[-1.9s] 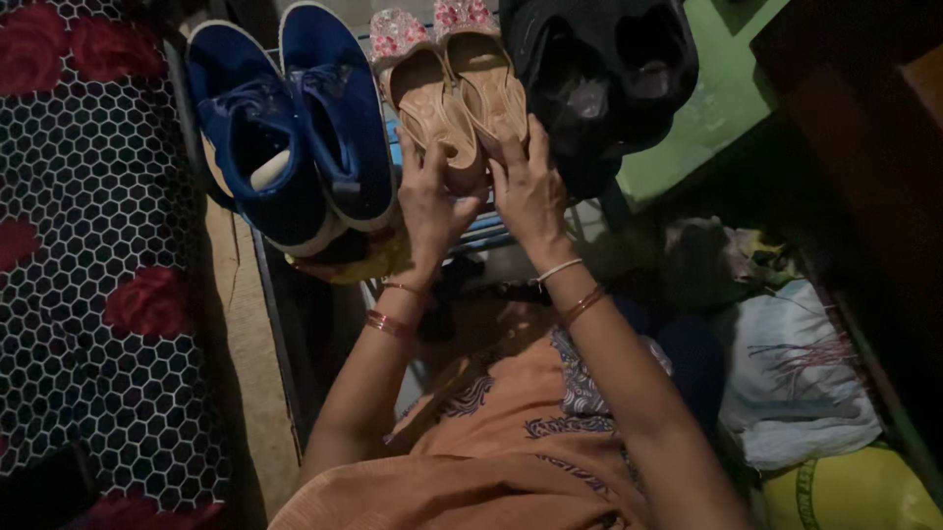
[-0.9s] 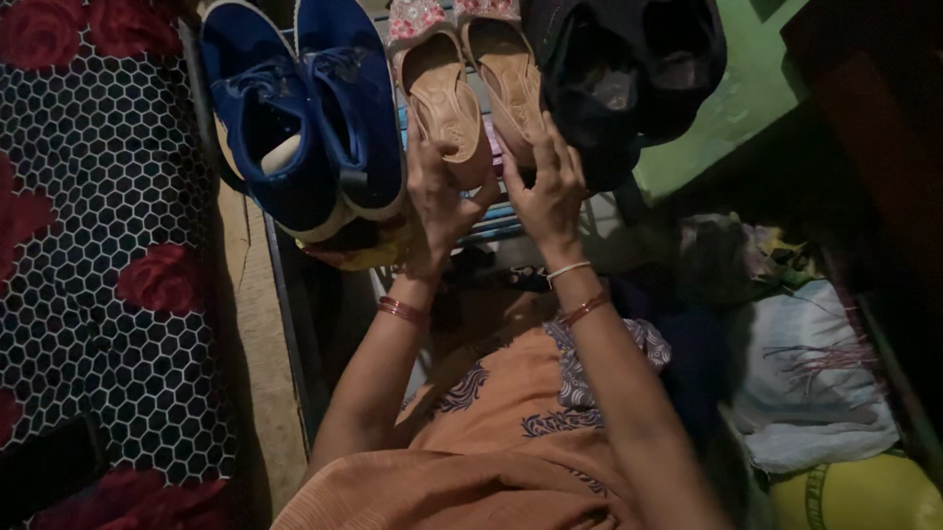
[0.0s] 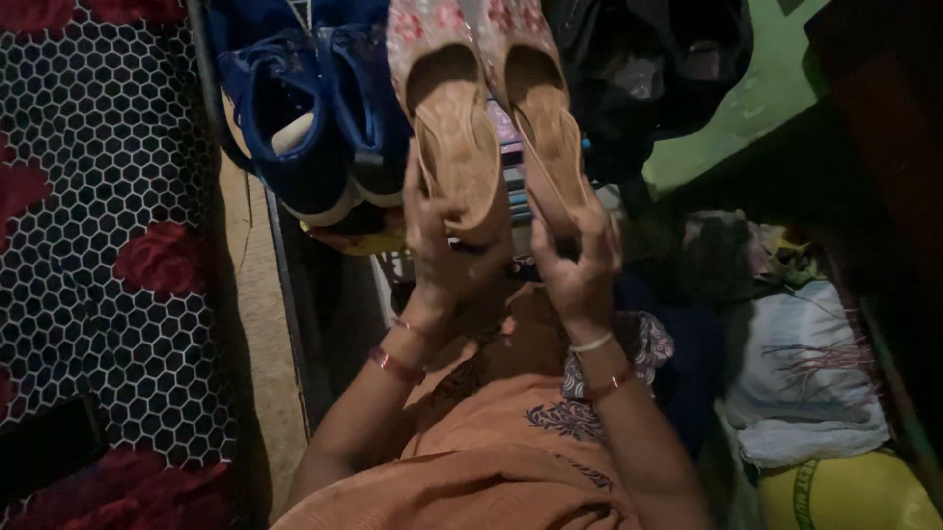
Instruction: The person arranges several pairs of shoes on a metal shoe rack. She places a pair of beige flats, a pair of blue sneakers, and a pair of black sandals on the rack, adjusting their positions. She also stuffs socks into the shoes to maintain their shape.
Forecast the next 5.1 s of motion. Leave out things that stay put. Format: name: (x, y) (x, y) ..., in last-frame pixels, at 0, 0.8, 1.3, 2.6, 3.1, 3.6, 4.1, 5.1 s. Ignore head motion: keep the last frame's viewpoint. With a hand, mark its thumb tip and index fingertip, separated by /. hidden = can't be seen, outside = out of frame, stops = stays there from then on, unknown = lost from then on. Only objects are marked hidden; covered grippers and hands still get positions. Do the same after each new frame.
beige embroidered flat (left shoe): (452, 125) (474, 220) (474, 236) (472, 274) (452, 164) (446, 118) (442, 107) (395, 105)
beige embroidered flat (right shoe): (542, 115) (558, 219) (558, 235) (553, 274) (510, 158) (499, 114) (496, 107) (470, 109)
left hand: (508, 226)/(459, 200) (518, 315)/(472, 298) (514, 329)/(473, 315) (504, 372)/(467, 349) (473, 245)/(443, 205) (470, 209)/(451, 185) (464, 207)/(449, 186) (413, 123)/(373, 45)
right hand: (540, 224)/(572, 211) (556, 319)/(588, 301) (557, 333)/(587, 319) (557, 361)/(581, 332) (513, 231)/(532, 207) (502, 198)/(521, 171) (495, 200)/(511, 171) (509, 190)/(526, 138)

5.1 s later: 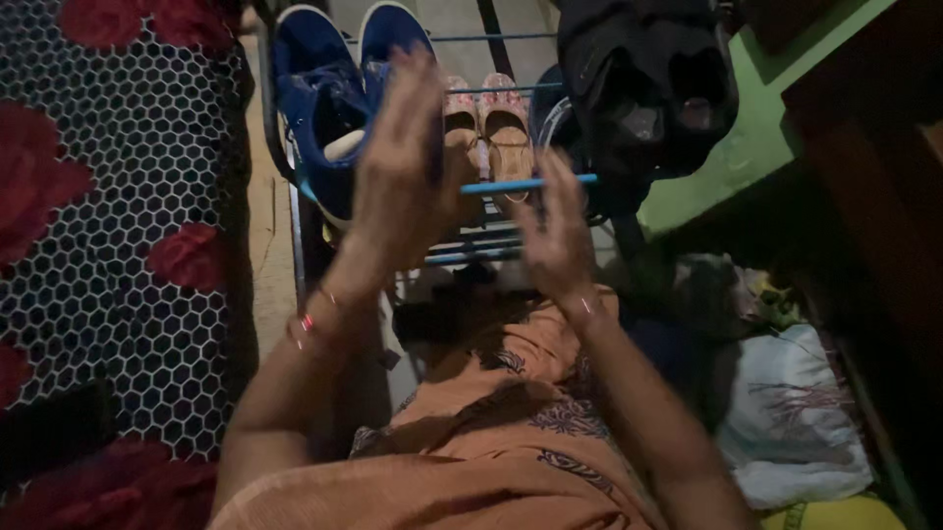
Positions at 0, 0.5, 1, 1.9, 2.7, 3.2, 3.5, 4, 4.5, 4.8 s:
blue sneaker (left shoe): (318, 110) (307, 74) (316, 98) (386, 89) (452, 84) (462, 82) (464, 82) (460, 78) (461, 75) (455, 92)
blue sneaker (right shoe): (389, 74) (390, 61) (409, 68) (500, 80) (520, 64) (525, 61) (530, 65) (527, 70) (531, 69) (524, 80)
left hand: (457, 139)/(435, 69) (383, 68)/(342, 44) (420, 53)/(399, 98) (472, 155)/(459, 126) (494, 130)/(480, 105) (504, 132)/(471, 61) (506, 137)/(452, 75) (501, 137)/(463, 72) (498, 131)/(454, 67) (488, 185)/(417, 121)
right hand: (528, 209)/(547, 164) (381, 161)/(387, 65) (417, 133)/(426, 64) (518, 122)/(514, 53) (532, 115)/(536, 44) (527, 118)/(539, 46) (528, 122)/(543, 57) (504, 146)/(557, 102) (508, 150)/(561, 105) (520, 180)/(563, 142)

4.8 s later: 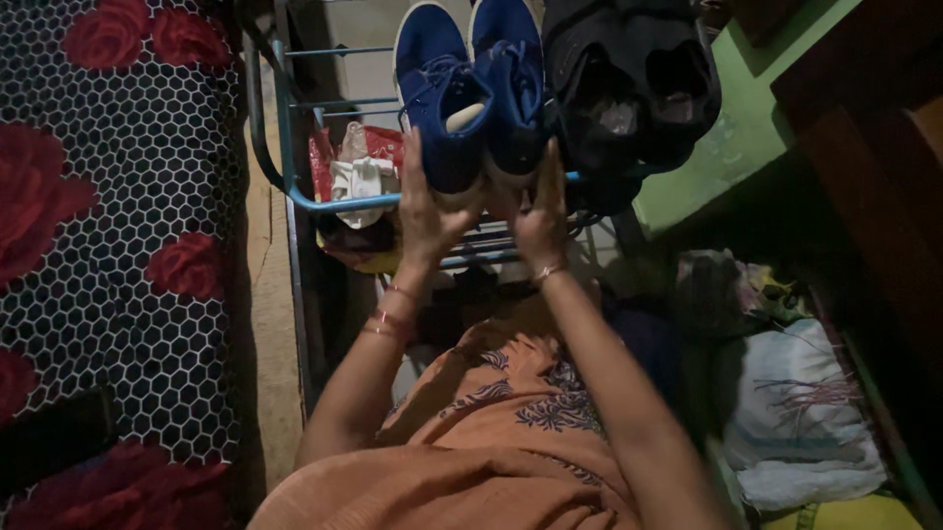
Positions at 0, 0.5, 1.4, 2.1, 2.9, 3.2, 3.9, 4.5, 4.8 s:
beige embroidered flat (left shoe): hidden hidden (435, 266) (289, 113) (298, 99) (289, 112) stops
beige embroidered flat (right shoe): hidden hidden (504, 260) (375, 124) (360, 87) (351, 101) stops
navy slipper: hidden hidden hidden hidden hidden hidden hidden (447, 233) (426, 240)
navy slipper: hidden hidden hidden hidden hidden hidden hidden (505, 224) (483, 231)
left hand: (482, 189)/(410, 130) (468, 247)/(448, 200) (447, 335)/(433, 324) (343, 201)/(324, 200) (325, 192)/(319, 170) (385, 238)/(377, 222) (544, 200)/(529, 184) (429, 241)/(420, 229) (421, 245)/(422, 234)
right hand: (513, 183)/(553, 144) (485, 223)/(490, 210) (514, 317)/(513, 300) (399, 208)/(390, 176) (382, 186)/(351, 145) (456, 250)/(451, 238) (613, 190)/(620, 176) (521, 211)/(528, 196) (493, 220)/(507, 202)

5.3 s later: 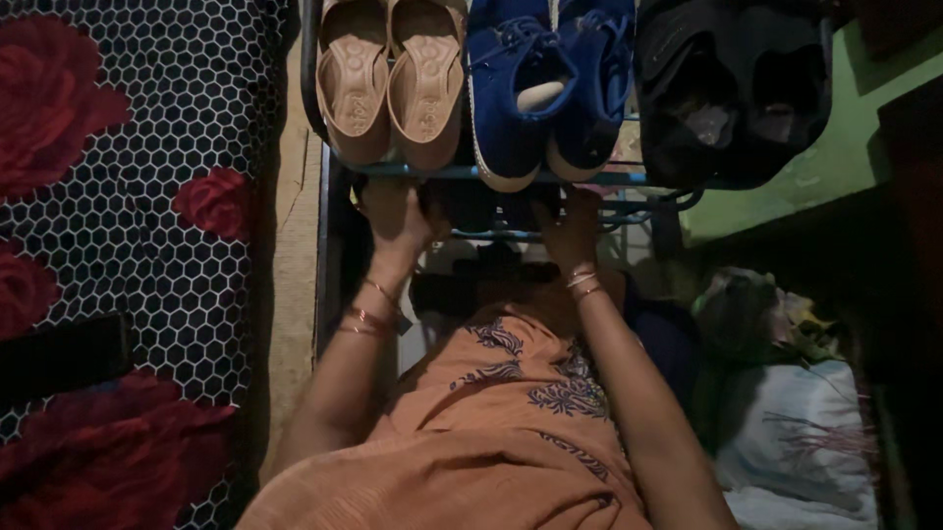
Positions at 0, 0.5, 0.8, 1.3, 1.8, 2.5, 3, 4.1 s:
white socks: hidden hidden hidden (380, 181) outside outside outside outside
dark brown sock: hidden hidden hidden (381, 254) (526, 30) (560, 48) (563, 38) (564, 33)
left hand: (439, 199)/(423, 181) (411, 163)/(408, 147) (391, 171)/(386, 165) (353, 212)/(357, 157) outside (576, 23)/outside (547, 47)/outside (547, 44)/outside
right hand: (534, 205)/(555, 190) (535, 221)/(548, 203) (528, 223)/(537, 208) (516, 217)/(515, 201) (560, 18)/outside (570, 23)/(575, 24) (576, 29)/(584, 28) (574, 20)/(581, 24)

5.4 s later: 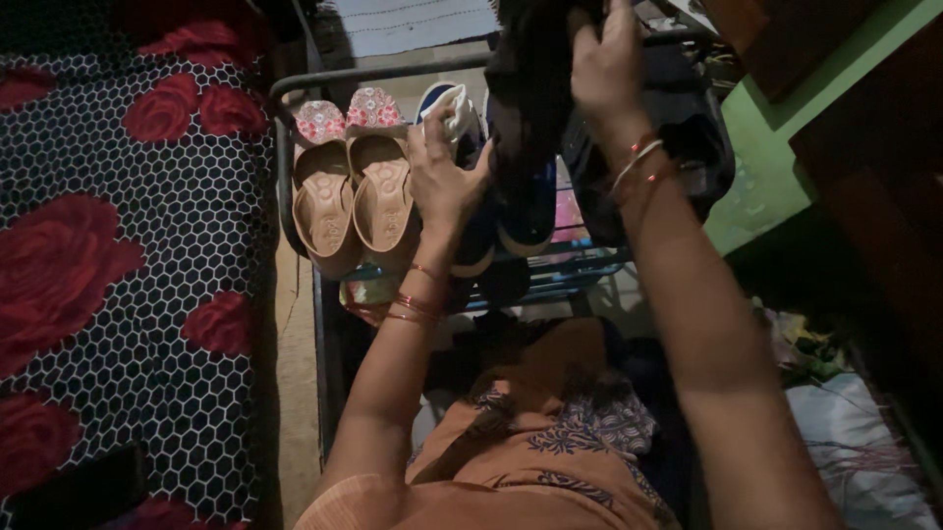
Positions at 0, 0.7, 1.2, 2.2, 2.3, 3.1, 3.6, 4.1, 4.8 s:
white socks: (454, 109) (459, 120) (463, 119) (457, 113) (457, 114) (453, 112) (441, 110) (468, 115) (530, 105)
dark brown sock: (530, 81) (568, 59) (518, 112) (518, 102) (526, 98) (534, 85) (528, 112) hidden hidden
left hand: (495, 140)/(450, 109) (489, 141)/(458, 107) (489, 147)/(461, 113) (481, 146)/(455, 108) (483, 147)/(455, 106) (451, 135)/(443, 108) (439, 131)/(423, 106) (461, 139)/(417, 107) (432, 150)/(422, 108)
right hand: (579, 20)/outside (533, 113)/(530, 88) (564, 4)/outside (550, 71)/(561, 52) (560, 73)/(565, 47) (566, 105)/(542, 65) (543, 145)/(530, 117) (470, 138)/(470, 78) (534, 137)/(534, 92)

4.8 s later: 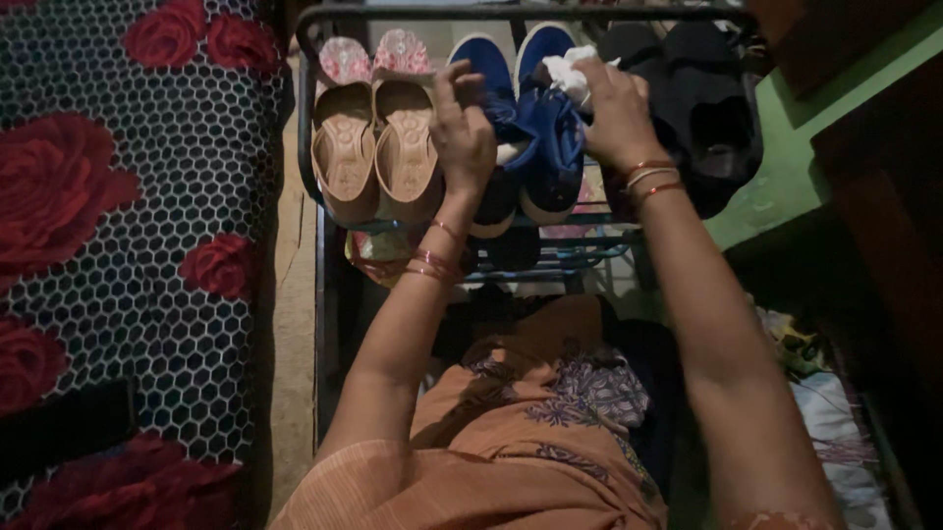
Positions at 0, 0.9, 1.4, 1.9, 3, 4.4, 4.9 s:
white socks: (572, 74) (450, 91) (398, 117) (396, 110) (374, 137) (322, 104) (322, 104)
dark brown sock: hidden hidden (456, 86) (456, 86) (456, 45) (417, 142) (403, 108)
left hand: (468, 106)/(465, 58) (421, 75)/(427, 58) (397, 92)/(362, 66) (375, 85)/(331, 46) (359, 124)/(320, 67) (416, 108)/(444, 96) (355, 74)/(384, 56)
right hand: (570, 109)/(579, 60) (485, 117)/(462, 57) (562, 221)/(552, 200) (567, 269)/(561, 254) (526, 43)/(540, 33) (464, 137)/(461, 125) (452, 152)/(408, 119)

